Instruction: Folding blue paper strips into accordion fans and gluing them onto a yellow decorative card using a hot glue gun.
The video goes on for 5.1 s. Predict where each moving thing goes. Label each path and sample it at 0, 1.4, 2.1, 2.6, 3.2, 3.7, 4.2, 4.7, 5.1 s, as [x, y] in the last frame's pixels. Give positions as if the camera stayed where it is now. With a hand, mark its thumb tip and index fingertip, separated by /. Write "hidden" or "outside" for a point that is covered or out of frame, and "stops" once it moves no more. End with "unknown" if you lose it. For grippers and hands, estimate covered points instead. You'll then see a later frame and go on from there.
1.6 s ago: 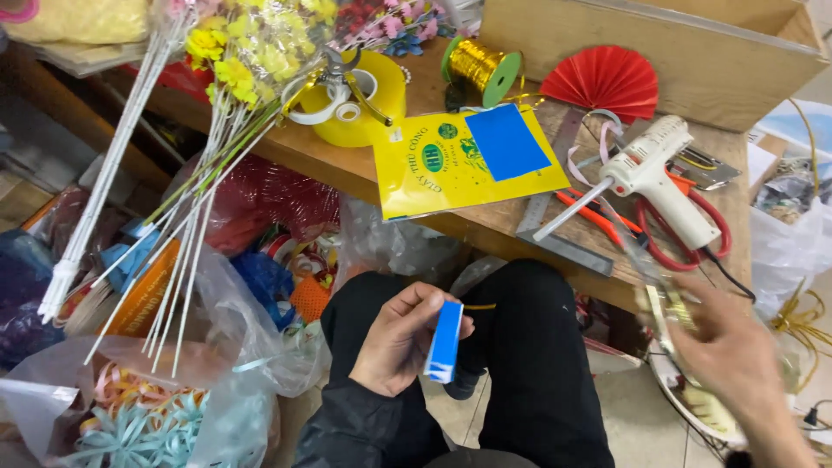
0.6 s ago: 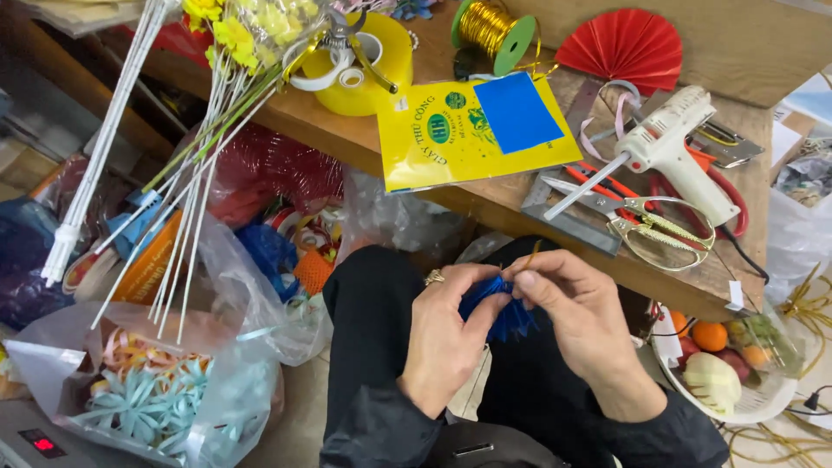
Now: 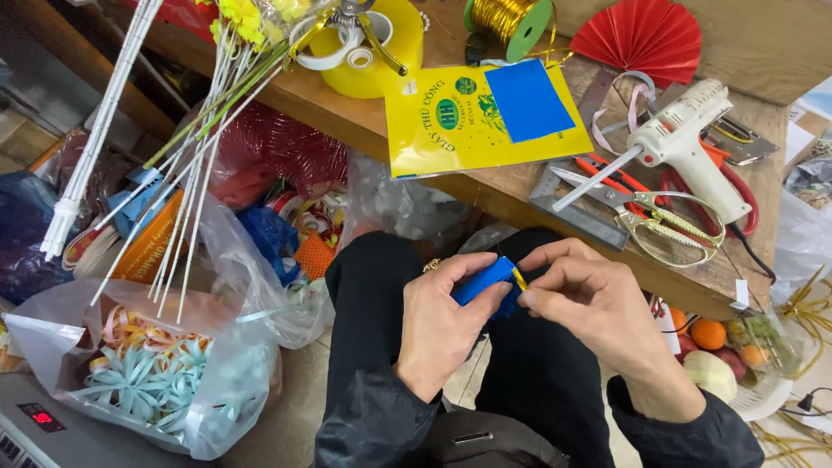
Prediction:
blue pleated paper fan: [486, 283] [496, 283] [497, 284] [497, 285] [498, 285] [514, 307] [516, 314] stops
right hand: [525, 301]/[529, 310] [536, 302]/[538, 312] [537, 302]/[544, 314] [535, 303]/[542, 314] [535, 303]/[541, 314] [540, 286]/[540, 300] [536, 283]/[539, 296] [532, 282]/[531, 291] [530, 283]/[526, 291]

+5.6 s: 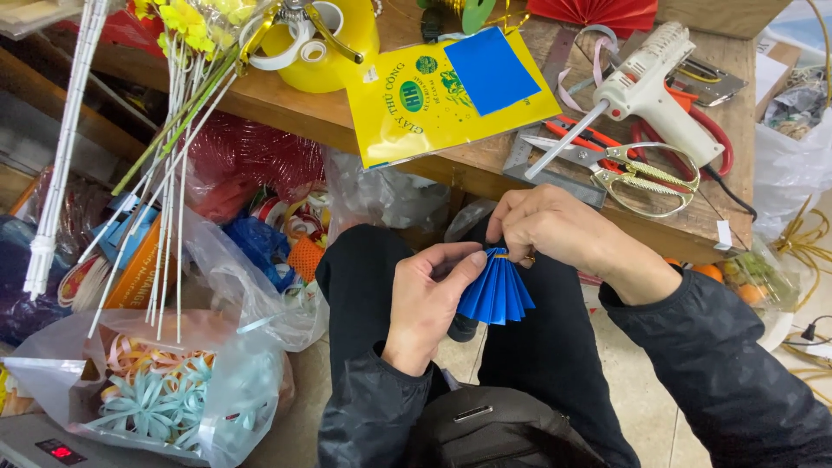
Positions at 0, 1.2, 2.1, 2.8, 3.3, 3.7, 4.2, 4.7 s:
blue pleated paper fan: [497, 289] [497, 287] [500, 280] [486, 263] [482, 263] [515, 289] [512, 306] [501, 307]
gold twist tie: [501, 254] [504, 251] [511, 252] [514, 257] [501, 230] [528, 287] [508, 288] [500, 271]
left hand: [484, 255]/[480, 244] [489, 253]/[480, 239] [491, 261]/[491, 242] [492, 262]/[492, 243] [499, 273]/[501, 255] [501, 292]/[503, 260] [489, 292]/[494, 266] [488, 291]/[499, 251]
right hand: [511, 253]/[511, 263] [512, 249]/[502, 263] [508, 216]/[493, 225] [521, 272]/[529, 257] [522, 257]/[528, 249] [521, 240]/[524, 256] [515, 238]/[505, 256] [530, 237]/[517, 243]

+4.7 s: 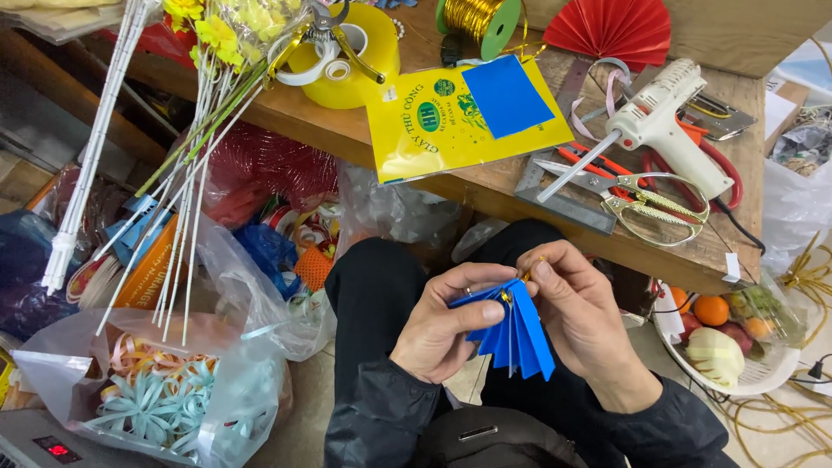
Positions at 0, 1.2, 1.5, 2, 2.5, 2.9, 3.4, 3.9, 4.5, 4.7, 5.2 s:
blue pleated paper fan: [512, 328] [523, 326] [520, 316] [503, 330] [502, 329] [511, 336] [490, 355] [505, 355] [526, 257] [504, 259] [504, 337]
gold twist tie: [512, 291] [531, 288] [540, 275] [545, 290] [535, 285] [547, 283] [537, 313] [537, 320] hidden hidden hidden
left hand: [501, 311]/[512, 271] [513, 301]/[522, 272] [531, 309]/[521, 267] [525, 305]/[524, 289] [518, 305]/[515, 284] [521, 305]/[519, 286] [515, 314]/[527, 308] [526, 318]/[535, 310] [496, 275]/[500, 302] [524, 294]/[522, 299] [519, 310]/[521, 294]
right hand: [543, 259]/[530, 265] [547, 278]/[541, 277] [538, 276]/[535, 282] [548, 293]/[545, 293] [544, 300]/[533, 282] [540, 290]/[540, 291] [542, 316]/[531, 304] [542, 319]/[541, 314] [551, 290]/[554, 291] [533, 296]/[534, 299] [527, 297]/[530, 297]

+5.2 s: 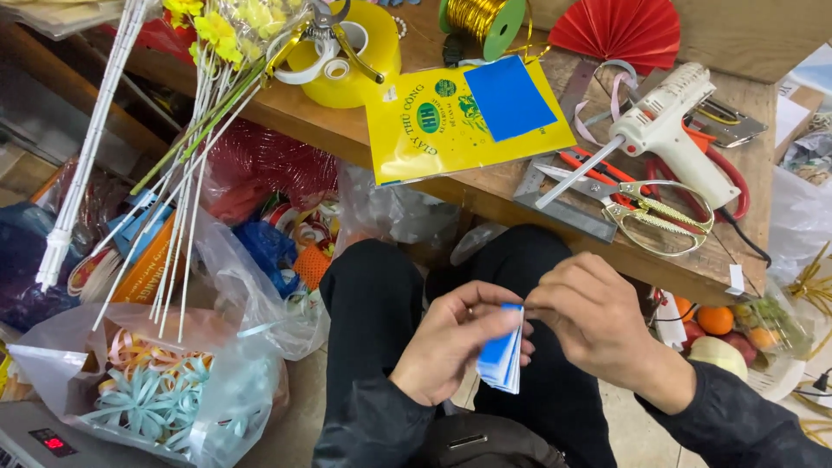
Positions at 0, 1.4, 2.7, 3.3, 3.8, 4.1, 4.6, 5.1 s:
blue pleated paper fan: [502, 348] [490, 259] [461, 240] [467, 230] [459, 171] [473, 180] stops
left hand: [518, 321]/[521, 305] [465, 283]/[455, 268] [426, 251]/[422, 237] [443, 253]/[421, 217] [446, 205]/[449, 193] [459, 203]/[456, 191] [455, 207]/[462, 191] [456, 208]/[449, 183]
right hand: [527, 308]/[530, 307] [530, 280]/[528, 260] [500, 250]/[510, 214] [504, 230]/[504, 219] [508, 188]/[504, 167] [482, 184]/[493, 145] [482, 183]/[478, 177] [489, 185]/[480, 171]

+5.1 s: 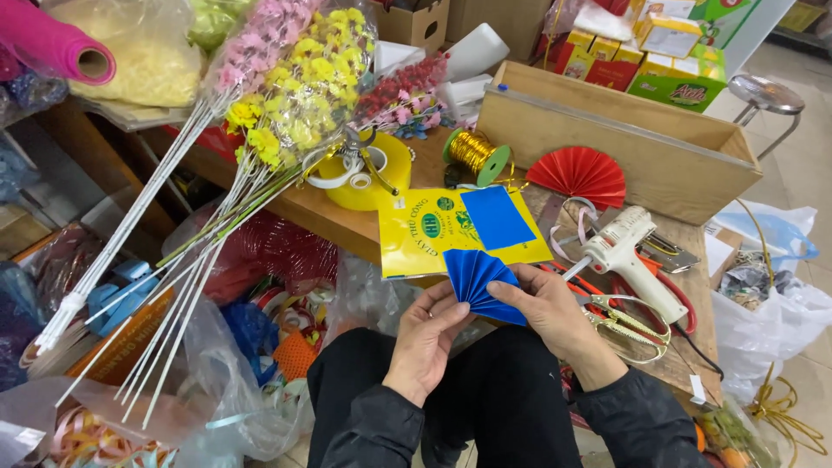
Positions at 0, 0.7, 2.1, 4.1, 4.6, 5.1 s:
blue pleated paper fan: [482, 283] [558, 191] [575, 186] stops
left hand: [463, 303]/[456, 282] [475, 321]/[479, 303] [470, 383]/[471, 379] unknown
right hand: [493, 286]/[483, 274] [572, 195]/[580, 181] [479, 446]/[489, 458] unknown

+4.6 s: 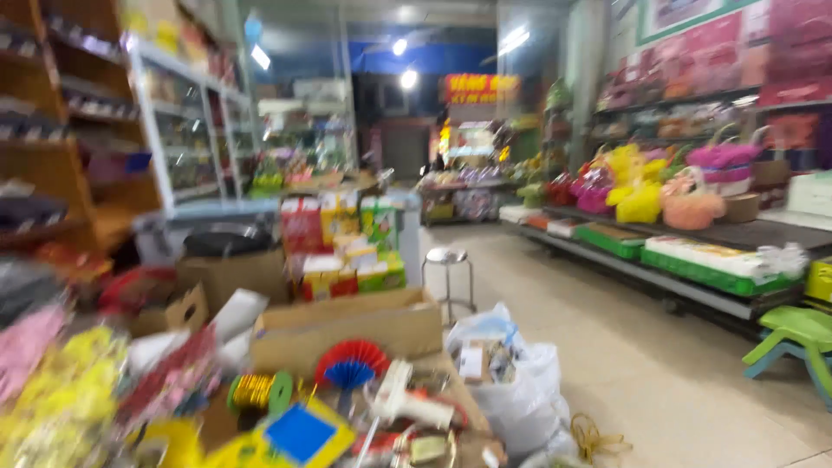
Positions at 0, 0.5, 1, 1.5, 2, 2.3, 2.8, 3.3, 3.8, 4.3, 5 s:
flat blue paper sheet: [299, 433] [299, 433] [304, 412] [317, 377] [258, 446] [277, 454] outside outside outside outside outside
white paper sheet: hidden hidden hidden [301, 411] [319, 396] stops

